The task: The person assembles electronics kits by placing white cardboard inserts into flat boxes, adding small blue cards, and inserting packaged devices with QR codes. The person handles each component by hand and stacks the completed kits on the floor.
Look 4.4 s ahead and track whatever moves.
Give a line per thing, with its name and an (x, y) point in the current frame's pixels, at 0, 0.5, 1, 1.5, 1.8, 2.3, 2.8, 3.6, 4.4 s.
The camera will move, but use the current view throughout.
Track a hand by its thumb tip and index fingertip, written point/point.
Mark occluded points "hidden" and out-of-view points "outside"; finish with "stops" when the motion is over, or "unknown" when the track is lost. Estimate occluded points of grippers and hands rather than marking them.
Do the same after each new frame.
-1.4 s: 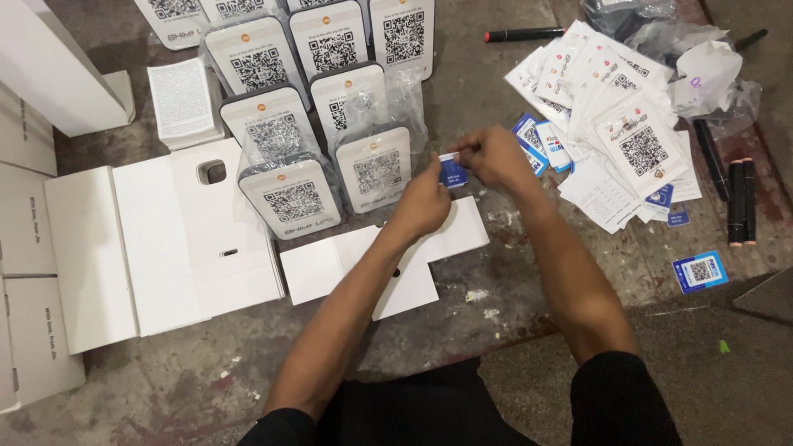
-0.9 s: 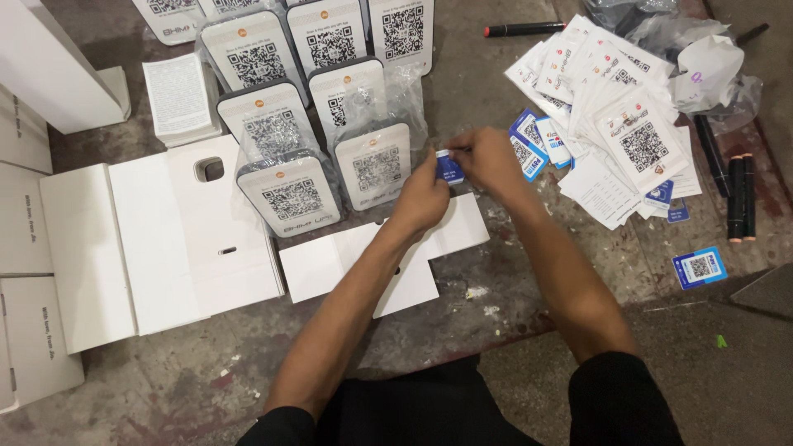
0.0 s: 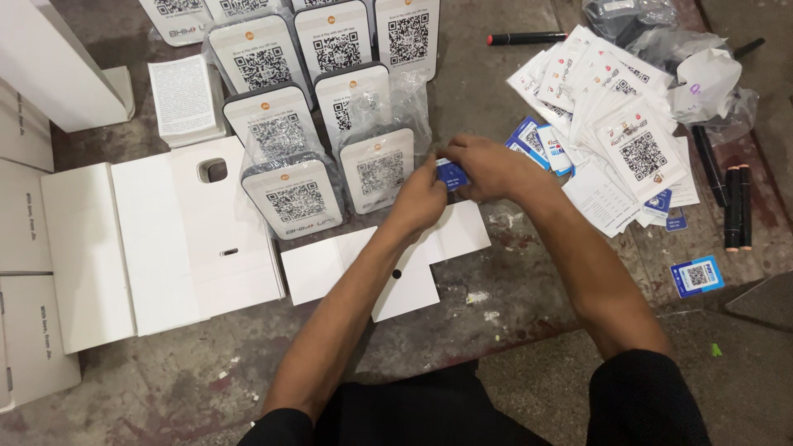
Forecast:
blue Paytm QR card: (527, 155) (527, 155) (523, 161) (520, 173) (518, 185) (517, 184) (517, 182) (477, 160) (467, 162)
blue Paytm QR card: (532, 138) (532, 138) (534, 135) (532, 146) (535, 150) (494, 147) (471, 143) (481, 147) (469, 158)
left hand: (439, 184)/(434, 152) (440, 182)/(432, 149) (459, 201)/(456, 171) (480, 200)/(472, 177) (483, 197)/(476, 177) (495, 164)/(504, 160) (461, 136)/(477, 127) (478, 151)/(490, 151) (460, 136)/(485, 150)
right hand: (463, 194)/(440, 154) (459, 194)/(443, 148) (530, 159)/(531, 118) (526, 166)/(539, 131) (527, 151)/(526, 124) (503, 180)/(498, 172) (519, 202)/(521, 162) (494, 156)/(500, 146) (505, 153)/(503, 139)

